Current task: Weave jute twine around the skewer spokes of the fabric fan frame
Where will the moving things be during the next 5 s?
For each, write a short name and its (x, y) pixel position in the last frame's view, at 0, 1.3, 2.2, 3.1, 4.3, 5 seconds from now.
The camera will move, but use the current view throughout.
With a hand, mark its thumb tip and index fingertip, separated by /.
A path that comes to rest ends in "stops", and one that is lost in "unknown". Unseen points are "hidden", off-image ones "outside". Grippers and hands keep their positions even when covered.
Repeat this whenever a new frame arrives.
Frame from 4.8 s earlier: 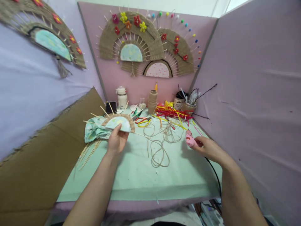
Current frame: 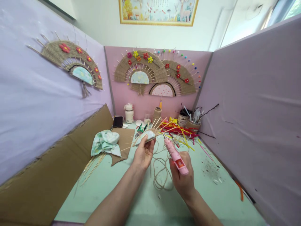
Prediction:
small fabric fan frame with skewer spokes: (148, 136) (147, 136) (133, 138) (130, 139) (135, 141) (136, 142)
pink hot glue gun: (176, 157) (176, 157) hidden (209, 173) stops
left hand: (147, 136)/(148, 134) (148, 137)/(148, 134) (136, 139)/(136, 138) (134, 141)/(132, 139) (141, 144)/(138, 141) (142, 145)/(139, 141)
right hand: (173, 159)/(172, 159) (172, 159)/(170, 154) (189, 165)/(188, 158) (156, 150)/(157, 152) (157, 148)/(157, 146) (156, 150)/(157, 146)

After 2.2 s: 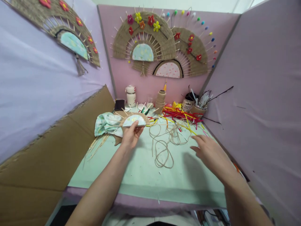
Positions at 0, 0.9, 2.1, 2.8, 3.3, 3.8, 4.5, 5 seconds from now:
small fabric fan frame with skewer spokes: (135, 120) (131, 122) (137, 124) stops
loose jute twine strand: (163, 146) (161, 149) (165, 149) (166, 150) stops
left hand: (138, 121)/(137, 120) (136, 123)/(134, 121) (143, 127)/(140, 123) stops
right hand: (191, 147)/(189, 141) (158, 133)/(160, 134) (159, 131)/(159, 129) (158, 132)/(159, 129) (158, 134)/(160, 129) (159, 134)/(160, 128) stops

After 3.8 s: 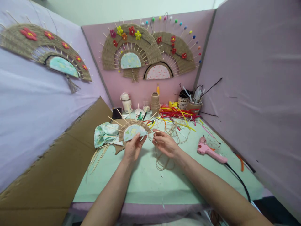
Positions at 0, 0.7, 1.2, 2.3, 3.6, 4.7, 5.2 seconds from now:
small fabric fan frame with skewer spokes: (134, 131) (135, 130) (133, 130) (135, 132) (126, 136) (129, 136) (132, 137)
left hand: (140, 133)/(137, 129) (140, 133)/(137, 129) (139, 132)/(136, 129) (143, 134)/(140, 130) (141, 132)/(142, 129) (143, 133)/(146, 132) (146, 135)/(149, 133)
right hand: (154, 137)/(155, 131) (156, 136)/(157, 130) (155, 136)/(157, 130) (158, 133)/(156, 129) (159, 135)/(159, 137) (154, 138)/(153, 140) (156, 136)/(156, 138)

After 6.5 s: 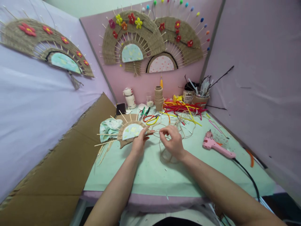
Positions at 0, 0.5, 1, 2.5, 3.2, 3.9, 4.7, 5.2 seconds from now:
left hand: (146, 127)/(149, 126) (147, 129)/(149, 126) (147, 129)/(150, 127) (146, 128)/(148, 126) (150, 131)/(152, 128) (151, 132)/(153, 130) (150, 131)/(152, 129) (148, 130)/(150, 129)

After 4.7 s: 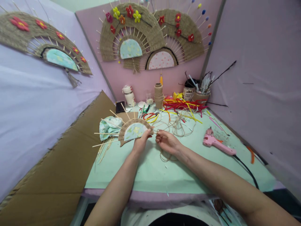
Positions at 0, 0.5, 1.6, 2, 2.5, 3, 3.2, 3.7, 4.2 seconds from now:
left hand: (150, 129)/(152, 127) (148, 128)/(150, 127) (150, 132)/(152, 133) stops
right hand: (158, 132)/(161, 131) (159, 128)/(155, 133) (155, 142)/(157, 142) (155, 143)/(157, 143) (155, 143)/(157, 143) (154, 142)/(157, 144) (154, 143)/(157, 144) (157, 137)/(154, 137) (160, 126)/(161, 127)

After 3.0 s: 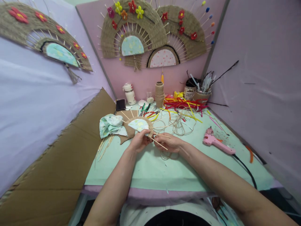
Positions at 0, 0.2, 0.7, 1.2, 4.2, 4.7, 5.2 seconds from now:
right hand: (155, 140)/(157, 142) (155, 141)/(158, 142) (158, 135)/(155, 135) (161, 124)/(162, 126) unknown

